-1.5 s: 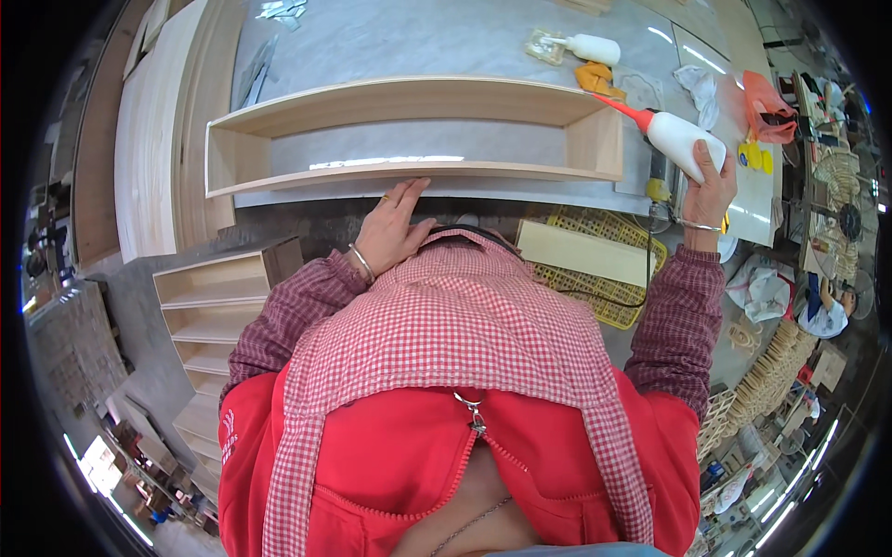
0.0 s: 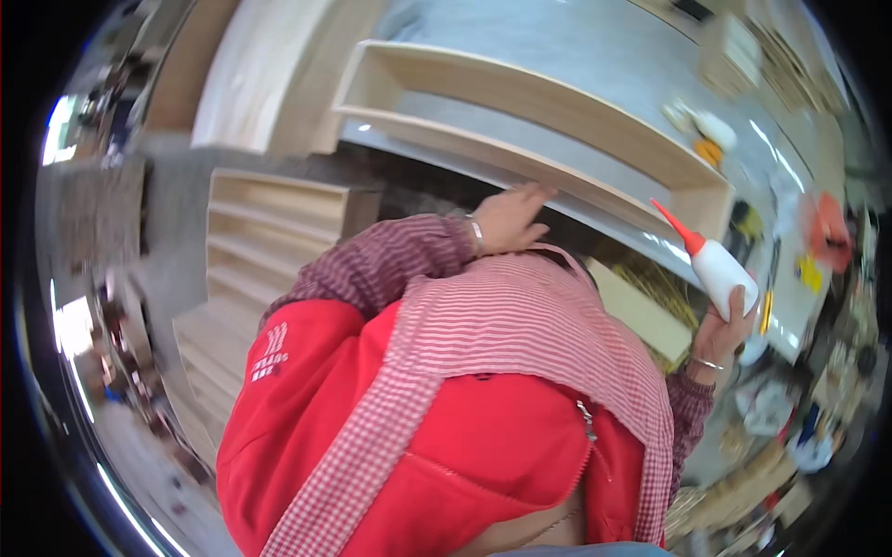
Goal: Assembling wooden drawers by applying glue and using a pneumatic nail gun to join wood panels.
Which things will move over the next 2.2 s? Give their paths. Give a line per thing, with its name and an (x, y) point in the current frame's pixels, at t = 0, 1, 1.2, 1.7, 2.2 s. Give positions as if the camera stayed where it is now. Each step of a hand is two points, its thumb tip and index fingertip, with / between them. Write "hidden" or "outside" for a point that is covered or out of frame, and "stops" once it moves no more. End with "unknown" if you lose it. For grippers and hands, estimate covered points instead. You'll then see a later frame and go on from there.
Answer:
white glue bottle with red nozzle: (718, 270) (484, 134) (502, 148) (567, 179) (678, 241)
left hand: (535, 227)/(544, 189) (413, 236)/(413, 206) (416, 236)/(417, 205) (427, 232)/(429, 201) (467, 218)/(473, 186)
right hand: (737, 285)/(747, 268) (497, 129)/(527, 108) (517, 144)/(545, 124) (585, 181)/(613, 163) (695, 252)/(714, 244)

